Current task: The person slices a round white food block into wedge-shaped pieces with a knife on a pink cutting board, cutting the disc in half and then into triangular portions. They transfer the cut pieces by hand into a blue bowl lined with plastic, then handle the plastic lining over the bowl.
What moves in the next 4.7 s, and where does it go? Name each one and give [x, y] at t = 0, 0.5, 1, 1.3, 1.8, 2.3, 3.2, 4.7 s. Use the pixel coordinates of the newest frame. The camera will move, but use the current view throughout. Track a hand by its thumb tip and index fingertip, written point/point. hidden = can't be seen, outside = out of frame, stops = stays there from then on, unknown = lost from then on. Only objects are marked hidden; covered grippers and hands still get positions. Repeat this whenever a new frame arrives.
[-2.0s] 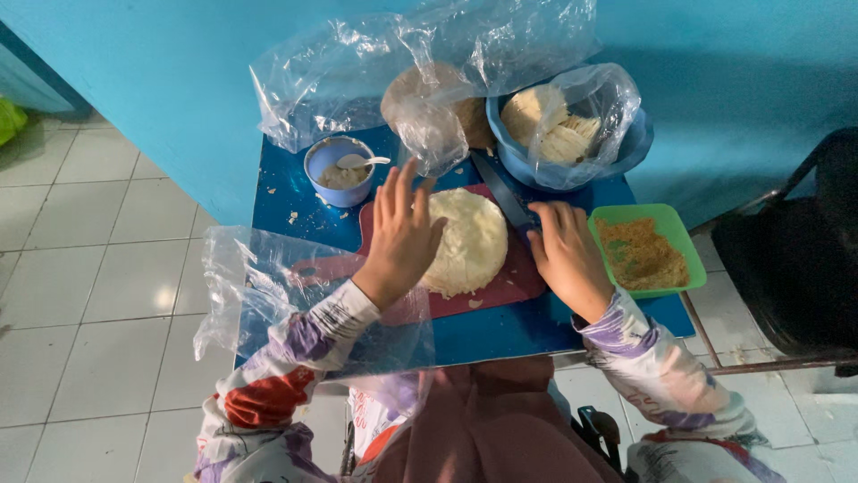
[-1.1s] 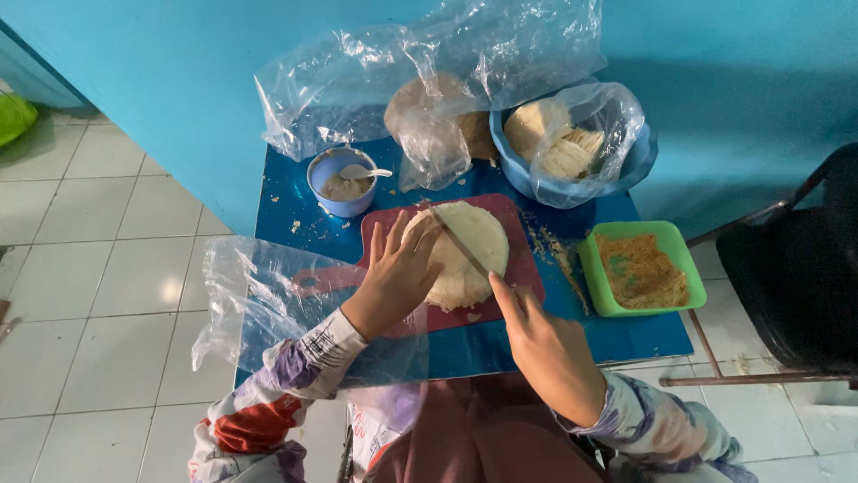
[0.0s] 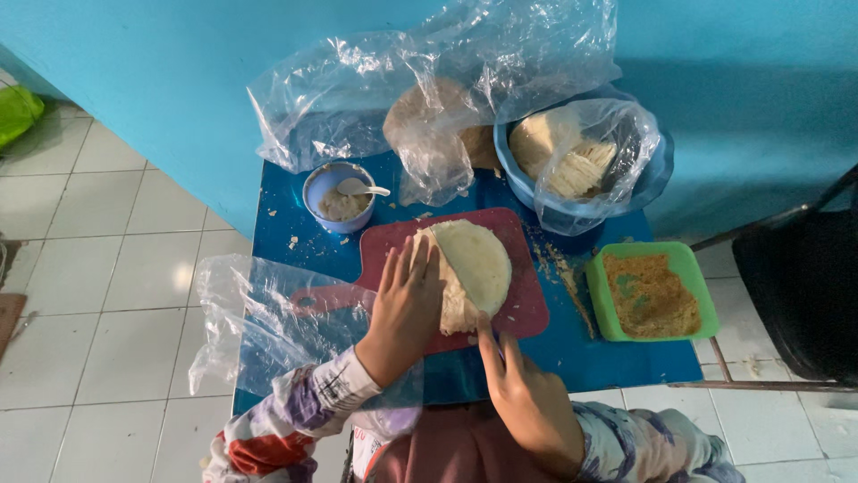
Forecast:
purple-handled knife: [464, 294] [457, 283] [465, 257] [472, 253] [458, 225] [449, 210] [463, 231] [466, 238]
white layered food block: [461, 274] [454, 259] [461, 237] [466, 235] [471, 214] [471, 210] [475, 222] [467, 223]
left hand: [441, 284]/[432, 245] [445, 273]/[430, 235] [450, 235]/[434, 197] [453, 232]/[435, 197] [461, 221]/[439, 187] [468, 237]/[453, 194] [471, 229]/[445, 192] [460, 224]/[435, 189]
right hand: [504, 366]/[484, 318] [494, 351]/[474, 307] [501, 311]/[484, 257] [511, 292]/[491, 248] [487, 236]/[475, 213] [473, 239]/[461, 203] [501, 269]/[482, 226] [511, 282]/[489, 238]

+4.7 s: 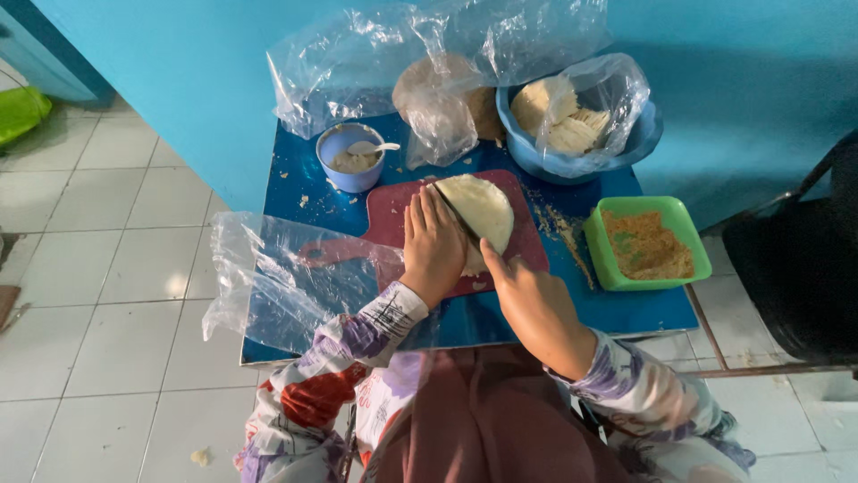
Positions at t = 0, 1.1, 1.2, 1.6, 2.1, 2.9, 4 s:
purple-handled knife: [465, 227] [475, 250] [473, 247] [462, 232] [469, 241] [465, 241] [456, 229]
white layered food block: [465, 223] [463, 225] [462, 222] [457, 217] [457, 218] [455, 215] [450, 210]
left hand: [457, 227]/[433, 192] [454, 227]/[431, 188] [453, 227]/[429, 188] [451, 222]/[425, 183] [451, 224]/[425, 185] [445, 217]/[421, 181] [442, 215]/[418, 180]
right hand: [509, 281]/[487, 237] [528, 326]/[502, 275] [518, 321]/[496, 273] [500, 294]/[482, 250] [513, 313]/[491, 265] [515, 310]/[490, 265] [488, 280]/[472, 243]

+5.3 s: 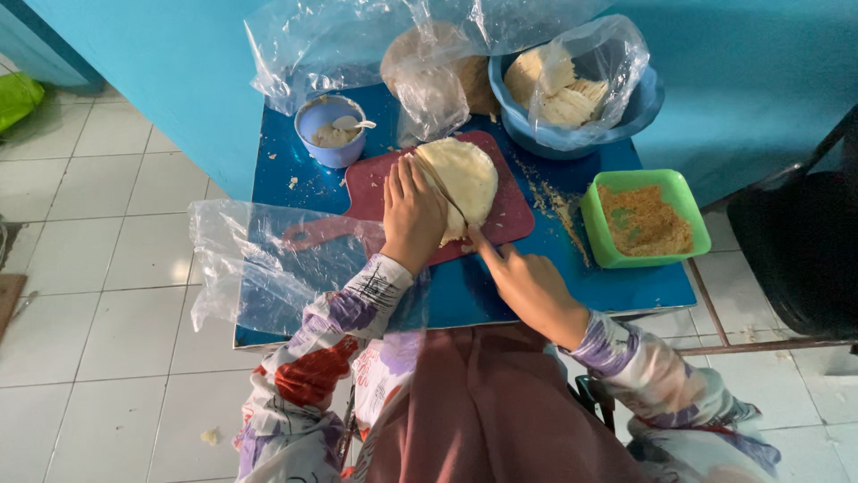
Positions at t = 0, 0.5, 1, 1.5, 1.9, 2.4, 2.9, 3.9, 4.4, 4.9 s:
purple-handled knife: [456, 211] [457, 213] [460, 211] [452, 202] [482, 250] [514, 219] [471, 230] [465, 209] stops
right hand: [505, 270]/[475, 226] [498, 272]/[475, 232] [504, 271]/[479, 230] [493, 257]/[470, 218] [534, 312]/[506, 266] [571, 308]/[556, 253] [494, 272]/[501, 239] [481, 247]/[491, 236] [478, 254]/[491, 249] [483, 249]/[492, 241]

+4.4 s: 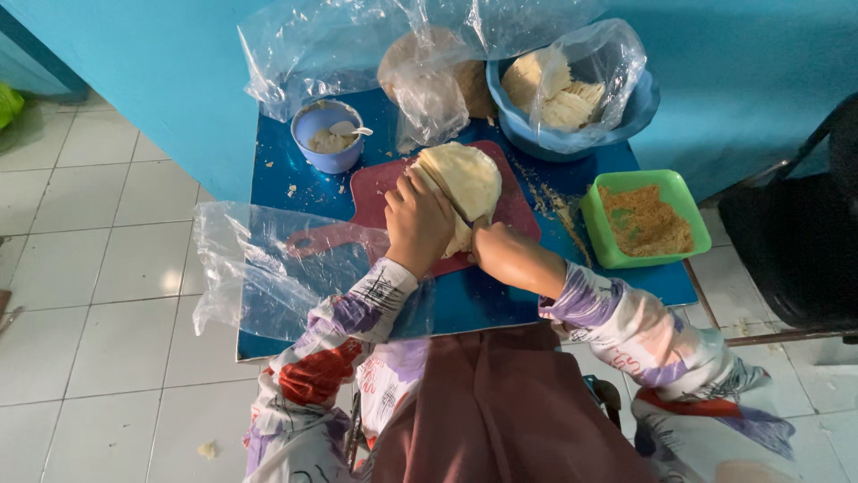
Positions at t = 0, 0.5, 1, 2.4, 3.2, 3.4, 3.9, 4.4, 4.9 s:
purple-handled knife: [459, 212] [461, 210] [480, 238] [557, 317] [508, 186] [495, 159] [495, 159] [505, 188] [517, 190]
white layered food block: [450, 197] [454, 196] [465, 204] [456, 207] [442, 221] [434, 224] [425, 228] [436, 226] [445, 227]
left hand: [441, 194]/[410, 169] [444, 191]/[412, 165] [444, 194]/[413, 169] [433, 205]/[406, 173] [432, 223]/[401, 181] [426, 221]/[436, 193] [411, 208]/[424, 185] [415, 198]/[412, 182] [422, 210]/[425, 193]
right hand: [473, 256]/[485, 251] [478, 250]/[487, 242] [503, 280]/[518, 279] [627, 352]/[657, 378] [536, 224]/[534, 209] [493, 224]/[486, 194] [474, 221]/[460, 191] [525, 248]/[536, 218] [547, 259]/[551, 227]

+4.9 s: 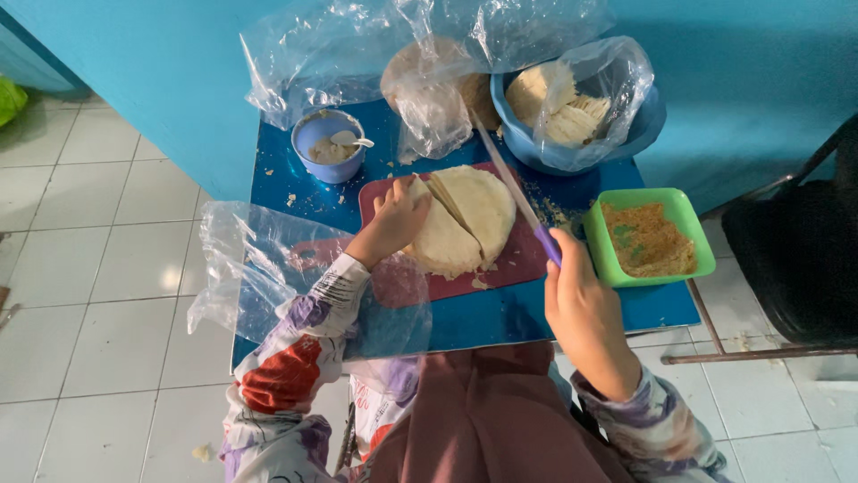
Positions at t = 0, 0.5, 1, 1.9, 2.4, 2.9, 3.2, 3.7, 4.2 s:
purple-handled knife: [519, 197] [469, 231] [463, 222] [487, 240] [510, 228] [435, 233] [430, 229] [427, 238] [422, 241]
white layered food block: [446, 231] [448, 232] [444, 235] [427, 244] [425, 251] [417, 218] [418, 214] [413, 227] [408, 240]
left hand: [423, 214]/[427, 196] [431, 200]/[412, 176] [432, 195]/[412, 175] [422, 229]/[419, 217] [410, 233]/[398, 204] [392, 216]/[380, 187] [391, 215]/[378, 186] [384, 225]/[375, 209] [385, 248]/[361, 216]
right hand: [548, 267]/[553, 236] [507, 291]/[490, 255] [485, 277]/[475, 250] [538, 290]/[525, 262] [555, 288]/[549, 255] [481, 334]/[472, 285] [481, 327]/[467, 283] [478, 330]/[464, 283] [475, 330]/[461, 276]

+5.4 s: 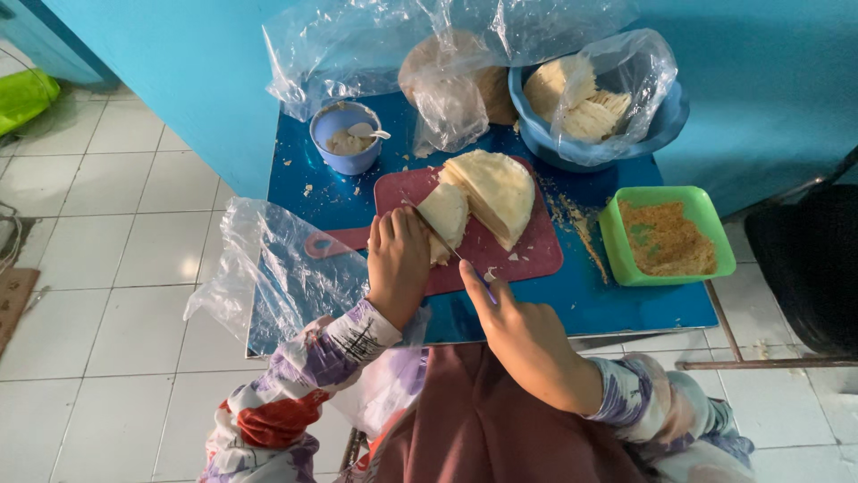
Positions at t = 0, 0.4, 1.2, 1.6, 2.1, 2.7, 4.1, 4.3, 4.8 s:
purple-handled knife: [445, 244] [437, 228] [449, 235] [438, 235] [427, 217] [440, 232] [449, 244] [432, 224] [459, 253]
left hand: [424, 231]/[405, 206] [417, 235]/[409, 223] [424, 225]/[413, 222] [422, 228]/[411, 216] [424, 224]/[409, 218] [425, 223]/[413, 215] [431, 225]/[416, 217] [428, 224]/[413, 216] [427, 216]/[410, 212]
right hand: [499, 314]/[468, 261] [480, 280]/[458, 238] [507, 301]/[485, 257] [483, 289]/[462, 251] [472, 267]/[450, 234] [494, 301]/[474, 264] [470, 279]/[485, 278] [460, 265]/[469, 261] [498, 302]/[505, 288]

